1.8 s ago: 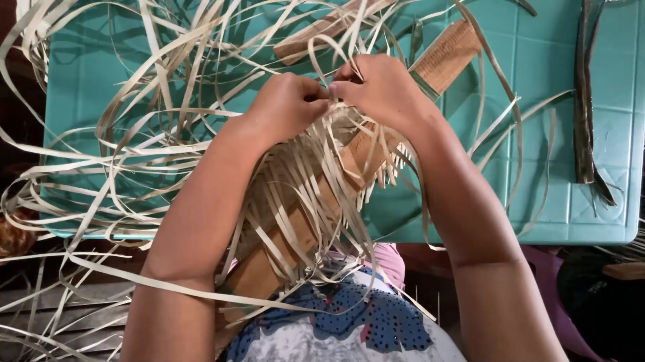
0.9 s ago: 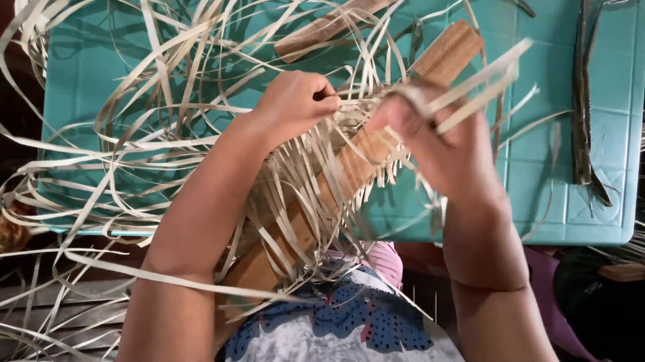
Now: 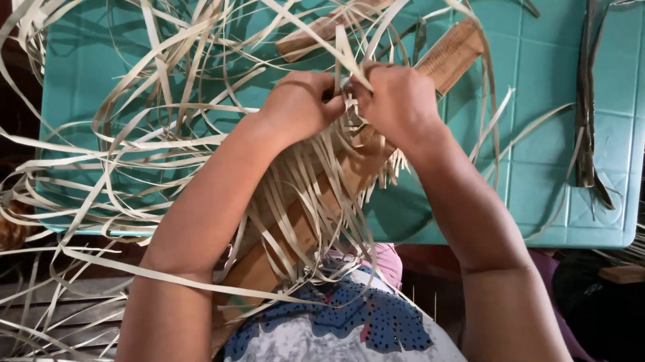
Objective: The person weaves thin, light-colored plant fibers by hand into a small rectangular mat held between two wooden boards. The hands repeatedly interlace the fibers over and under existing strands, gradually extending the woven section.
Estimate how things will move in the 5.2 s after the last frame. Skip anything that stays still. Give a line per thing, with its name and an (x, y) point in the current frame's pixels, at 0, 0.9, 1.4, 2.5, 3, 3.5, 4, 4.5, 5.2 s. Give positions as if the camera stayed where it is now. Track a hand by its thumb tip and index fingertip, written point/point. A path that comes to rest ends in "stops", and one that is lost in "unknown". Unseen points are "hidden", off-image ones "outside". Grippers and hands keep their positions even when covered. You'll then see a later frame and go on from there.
woven fiber mat clamped between wooden boards: (310, 201) (315, 200) (315, 201) (313, 198) (313, 197) (316, 196) (314, 195) (319, 195) (327, 190)
bunch of pale plant fiber strips: (353, 75) (363, 91) (426, 85) (394, 52) (384, 48) (420, 80) (369, 73) (379, 36) (357, 37)
left hand: (342, 99)/(333, 108) (347, 102)/(335, 111) (351, 99)/(327, 104) (359, 105)/(335, 104) (357, 101)/(342, 109) (360, 103)/(340, 104) (356, 99)/(358, 99) (375, 79)/(378, 71) (347, 9)/outside
right hand: (351, 84)/(372, 94) (341, 128)/(357, 123) (381, 96)/(389, 104) (374, 84)/(382, 83) (373, 81)/(390, 89) (384, 107)/(401, 116) (372, 107)/(391, 93) (390, 44)/(379, 25) (387, 201)/(410, 152)

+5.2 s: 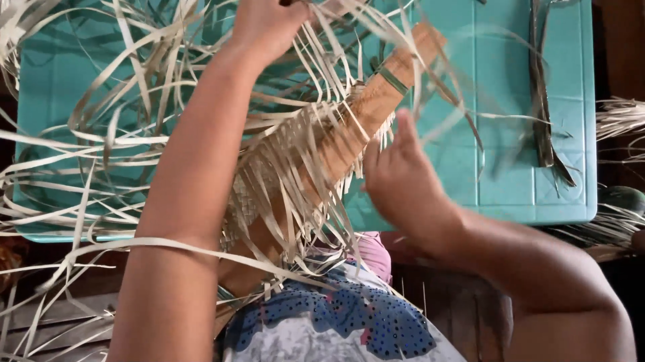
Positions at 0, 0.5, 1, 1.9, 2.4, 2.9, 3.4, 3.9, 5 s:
woven fiber mat clamped between wooden boards: (302, 181) (301, 176) (294, 172) (301, 157) (302, 153) (306, 146) (304, 154) (314, 154) (316, 148)
bunch of pale plant fiber strips: (317, 35) (308, 38) (324, 51) (328, 55) (327, 59) (358, 42) (338, 48) (351, 56) (339, 69)
right hand: (362, 189)/(377, 140) (405, 229)/(412, 177) (402, 136)/(399, 126) (336, 87)/(336, 82) (341, 92)/(333, 102) (375, 80)/(372, 83) (351, 81)/(347, 84) (358, 68)/(354, 68) (344, 87)/(357, 95)

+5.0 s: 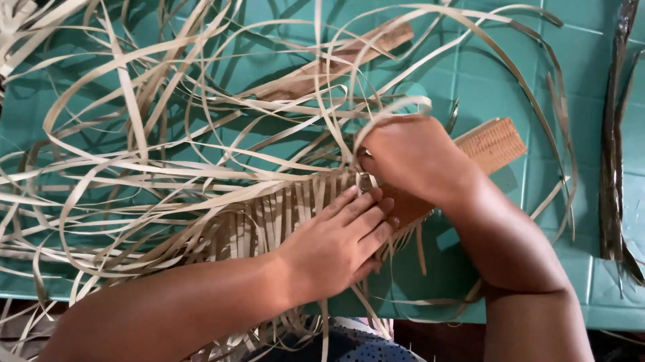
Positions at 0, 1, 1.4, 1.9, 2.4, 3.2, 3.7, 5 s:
woven fiber mat clamped between wooden boards: (322, 226) (321, 257) (319, 267) (319, 293) (298, 302) (311, 330) (307, 353) (332, 278)
bunch of pale plant fiber strips: (361, 141) (388, 174) (396, 190) (411, 215) (401, 251) (447, 308) outside (390, 216)
left hand: (380, 263)/(395, 222) (387, 224)/(386, 206) (379, 202)/(382, 173) (389, 243)/(417, 218) (383, 275)/(424, 278) (417, 315)/(449, 292) (348, 311)/(405, 288) (360, 188)/(373, 182)
right hand: (367, 149)/(382, 160) (390, 187)/(380, 175) (402, 197)/(394, 193) (418, 185)/(409, 188) (405, 242)/(414, 235) (439, 256)/(408, 236) outside (337, 188)/(328, 192)

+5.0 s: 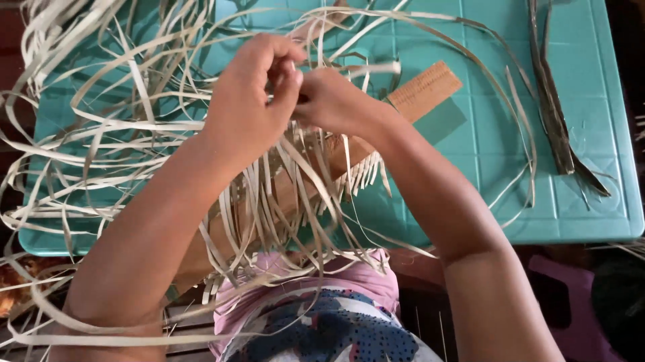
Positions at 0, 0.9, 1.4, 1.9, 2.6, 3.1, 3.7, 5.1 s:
woven fiber mat clamped between wooden boards: (297, 176) (297, 174) (302, 171) (302, 167) (285, 174) (283, 175) (281, 178) (275, 182)
bunch of pale plant fiber strips: (307, 75) (312, 95) (329, 93) (325, 99) (311, 92) (317, 97) (310, 86) (304, 93)
left hand: (294, 77)/(297, 62) (265, 30)/(278, 13) (316, 97)/(307, 90) (300, 103)/(286, 103) (298, 101)/(299, 106) (292, 102)/(296, 109) stops
right hand: (292, 105)/(286, 112) (334, 93)/(313, 83) (344, 96)/(346, 90) (344, 92)/(347, 90) (319, 100)/(329, 96) (328, 87)/(337, 82) (312, 98)/(318, 94) (301, 100)/(306, 93)

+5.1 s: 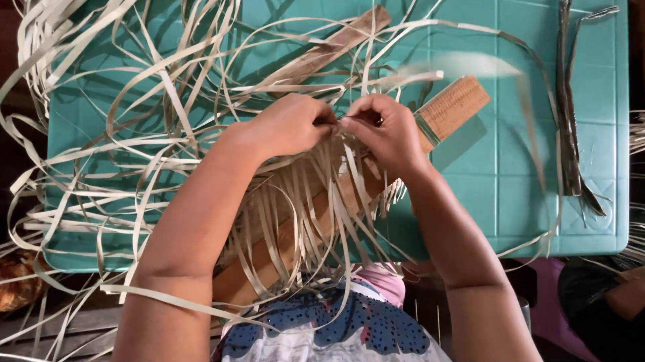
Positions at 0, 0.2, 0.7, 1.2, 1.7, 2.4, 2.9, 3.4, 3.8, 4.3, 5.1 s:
bunch of pale plant fiber strips: (348, 116) (385, 131) (384, 203) (370, 190) (360, 139) (375, 88) (373, 106) (405, 174) (406, 188) (363, 120) (373, 81)
left hand: (333, 129)/(333, 134) (334, 129)/(332, 139) (333, 132)/(327, 142) (335, 130)/(327, 144) (341, 132)/(327, 140) (345, 131)/(335, 140) (339, 132)/(332, 138) (345, 130)/(330, 136) stops
right hand: (343, 122)/(348, 115) (341, 136)/(348, 131) (332, 162)/(332, 157) (422, 266)/(405, 273) (347, 161)/(355, 165) (397, 75)/(384, 79) (357, 130)/(363, 133) (357, 168)/(367, 159) (398, 220)/(427, 237) (352, 148)/(363, 152) (376, 94)/(381, 101)

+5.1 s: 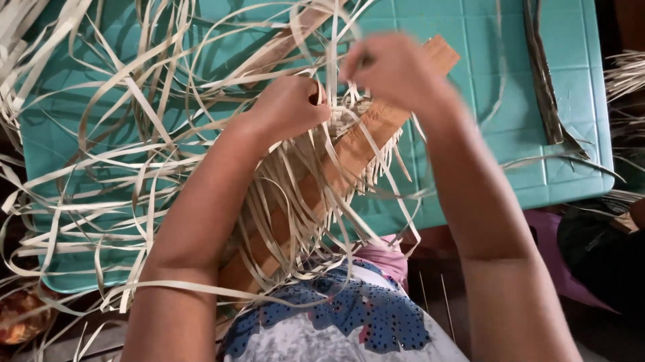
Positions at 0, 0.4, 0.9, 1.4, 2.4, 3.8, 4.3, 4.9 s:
bunch of pale plant fiber strips: (338, 55) (331, 72) (352, 75) (399, 66) (344, 70) (351, 71) (350, 66) hidden
left hand: (322, 108)/(300, 111) (324, 107)/(304, 118) (323, 107)/(313, 122) (335, 107)/(311, 107) (331, 106)/(319, 111) (356, 105)/(328, 114) (333, 109)/(319, 108) (348, 108)/(322, 110)
right hand: (341, 68)/(347, 74) (332, 88)/(344, 102) (337, 105)/(344, 108) (368, 87)/(377, 93) (354, 89)/(348, 71) (354, 98)/(348, 93) (357, 96)/(349, 80) unknown

